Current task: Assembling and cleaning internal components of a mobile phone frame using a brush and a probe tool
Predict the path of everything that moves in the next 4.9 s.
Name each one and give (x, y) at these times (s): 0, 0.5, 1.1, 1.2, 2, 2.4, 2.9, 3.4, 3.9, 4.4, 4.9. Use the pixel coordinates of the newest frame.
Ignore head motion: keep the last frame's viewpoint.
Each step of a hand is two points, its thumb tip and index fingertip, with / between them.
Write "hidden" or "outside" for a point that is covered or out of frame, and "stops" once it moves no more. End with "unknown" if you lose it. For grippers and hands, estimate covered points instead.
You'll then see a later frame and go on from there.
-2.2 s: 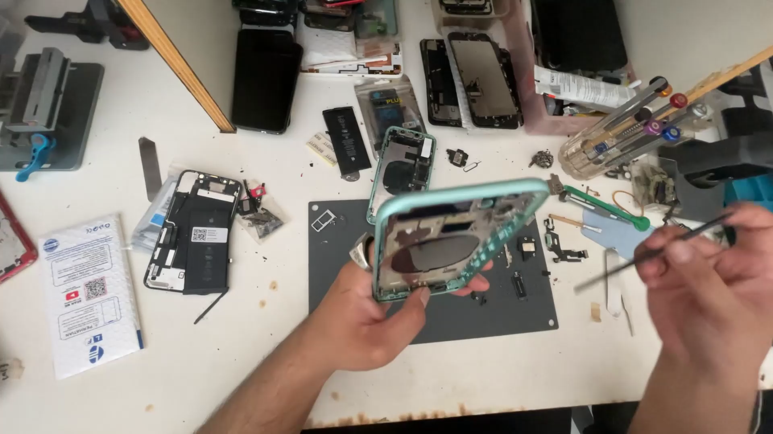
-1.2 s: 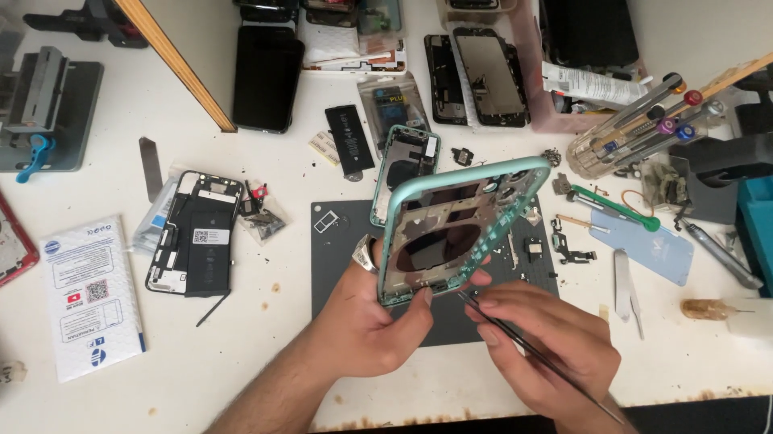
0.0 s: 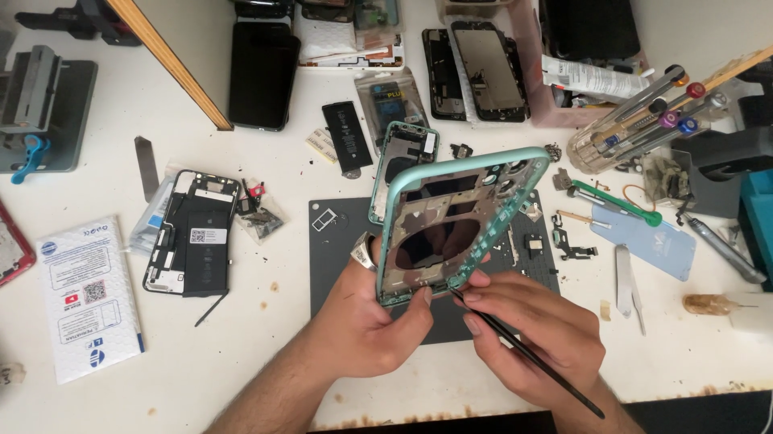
empty mint-green phone frame: (452, 223) (451, 221) (453, 221) (452, 220) (449, 217) (450, 218) (448, 213) (441, 207) (436, 203) (432, 196) (434, 196)
thin black probe tool: (528, 353) (527, 359) (527, 360) (526, 360) (536, 351) (534, 346) (541, 332) (542, 332) (543, 338) (542, 334) (533, 331)
left hand: (426, 288)/(432, 241) (430, 290)/(444, 240) (436, 286)/(473, 259) (438, 287)/(471, 259) (436, 285)/(465, 253) (435, 285)/(459, 246) (431, 280)/(435, 233) (431, 279)/(464, 250) (432, 282)/(436, 242) (432, 275)/(441, 239) (432, 279)/(452, 258)
right hand: (470, 319)/(471, 300) (469, 322)/(470, 303) (467, 322)/(468, 303) (466, 321)/(467, 302) (471, 314)/(472, 300) (466, 310)/(463, 297) (468, 302)/(462, 292) (469, 302)/(463, 292) (466, 306)/(462, 299) (468, 302)/(460, 292) (458, 309)/(451, 296)

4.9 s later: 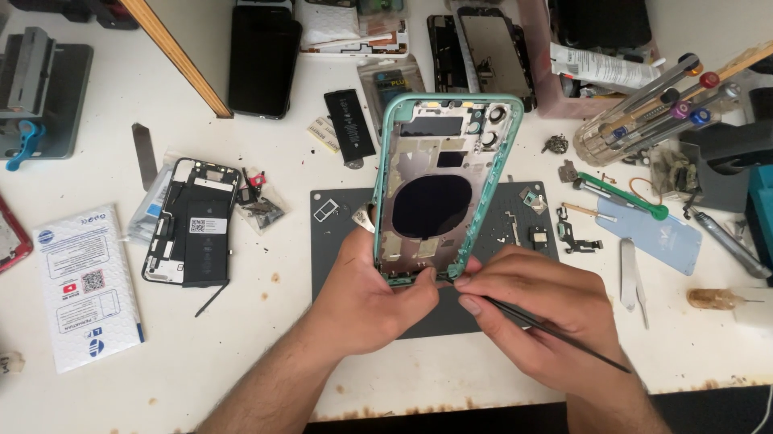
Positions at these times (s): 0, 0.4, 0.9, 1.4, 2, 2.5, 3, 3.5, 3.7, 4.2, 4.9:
left hand: (436, 273)/(457, 251) (439, 256)/(446, 231) (416, 230)/(458, 213) (432, 265)/(464, 240) (434, 268)/(460, 241) (436, 273)/(466, 240) (435, 273)/(463, 235) (438, 269)/(461, 234) (437, 270)/(459, 229) (400, 223)/(463, 241) (373, 203)/(458, 217)

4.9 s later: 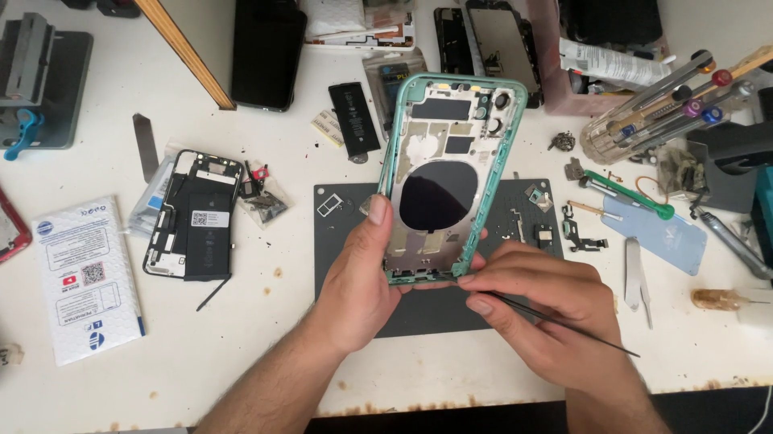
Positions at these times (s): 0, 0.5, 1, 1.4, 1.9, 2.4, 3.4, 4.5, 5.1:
empty mint-green phone frame: (447, 177) (460, 186) (476, 208) (476, 204) (470, 201) (459, 187) (458, 183) (441, 177) (434, 175)
thin black probe tool: (547, 317) (561, 322) (556, 323) (550, 318) (548, 317) (603, 311) (515, 329) (567, 243) (629, 250)
left hand: (381, 197)/(467, 213) (394, 214)/(471, 229) (396, 242)/(466, 208) (395, 237)/(439, 206) (403, 230)/(471, 219) (395, 211)/(471, 213) (402, 198)/(470, 209) (406, 204)/(463, 201) (394, 189)/(447, 176)
right hand: (472, 298)/(460, 282) (487, 301)/(475, 279) (475, 303)/(477, 289) (472, 300)/(471, 285) (469, 298)/(464, 288) (565, 288)/(536, 274) (456, 286)/(449, 276) (533, 257)/(540, 227) (625, 265)/(629, 245)

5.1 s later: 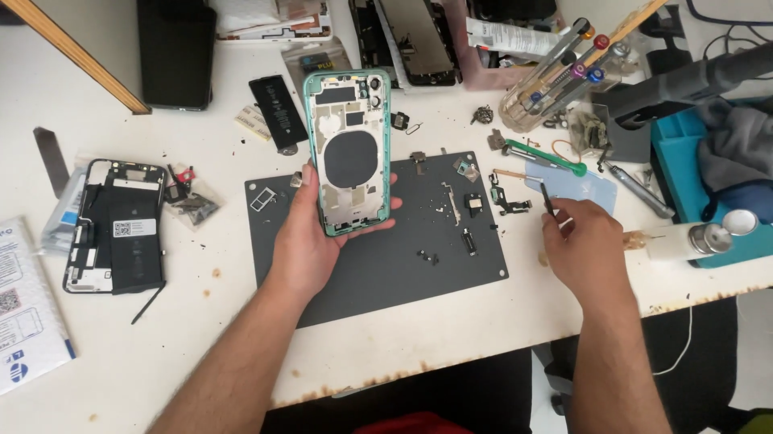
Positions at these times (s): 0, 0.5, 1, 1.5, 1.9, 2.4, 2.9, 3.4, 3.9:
empty mint-green phone frame: (350, 152) (345, 167) (353, 171) (355, 171) (357, 175) (359, 175) (353, 166) (345, 168) (344, 164)
thin black probe tool: (548, 205) (541, 209) (535, 230) stops
left hand: (310, 168)/(366, 153) (296, 168)/(366, 157) (302, 164)/(369, 158) (300, 164)/(371, 164) (306, 170)/(375, 165) (316, 178)/(378, 168) (305, 161)/(375, 147) (301, 156)/(364, 145) (303, 167)/(374, 155)
right hand: (549, 220)/(551, 202) (545, 220)/(553, 201) (440, 267)/(437, 249) (447, 271)/(448, 258) (465, 266)/(461, 249) (447, 261)/(443, 250) (441, 255)/(435, 243) (382, 240)/(367, 218) (383, 252)/(370, 238)

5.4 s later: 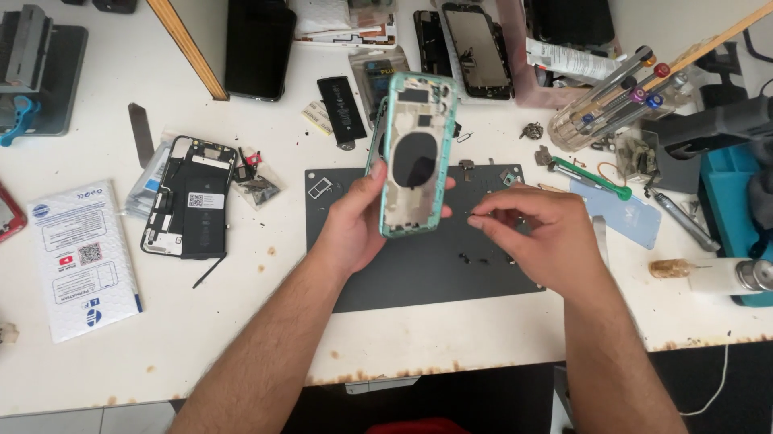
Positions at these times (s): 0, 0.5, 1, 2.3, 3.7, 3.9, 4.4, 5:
empty mint-green phone frame: (417, 154) (402, 143) (424, 167) (403, 171) (406, 190) (411, 180) (417, 192) (419, 192)
left hand: (382, 160)/(438, 165) (366, 147)/(416, 142) (380, 181)/(429, 168) (365, 166)/(421, 154) (359, 180)/(439, 160) (388, 186)/(415, 138) (406, 207)/(427, 154) (421, 192)/(430, 168)
right hand: (478, 225)/(476, 214) (475, 244)/(463, 236) (439, 247)/(451, 227) (438, 228)/(453, 216) (434, 243)/(453, 227) (456, 244)/(472, 184) (461, 272)/(451, 204) (487, 257)/(510, 209)

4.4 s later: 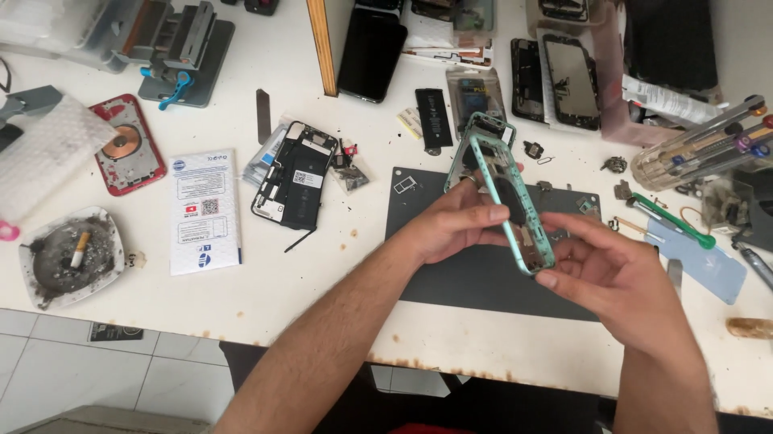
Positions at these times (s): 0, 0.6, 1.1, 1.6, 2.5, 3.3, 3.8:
empty mint-green phone frame: (511, 203) (511, 203) (503, 202) (517, 250) (515, 266) stops
large black screen panel: (672, 46) (672, 46) (672, 46) (672, 46) (672, 46) (686, 21) (689, 39)
left hand: (504, 213)/(523, 171) (517, 203)/(522, 184) (496, 179)/(529, 175) (525, 222)/(555, 257) (522, 247)/(546, 263) (521, 245)/(541, 260) (514, 249)/(537, 264)
right hand: (543, 284)/(542, 219) (567, 275)/(596, 235) outside outside outside (691, 44)/(729, 56) (646, 34)/(697, 17)

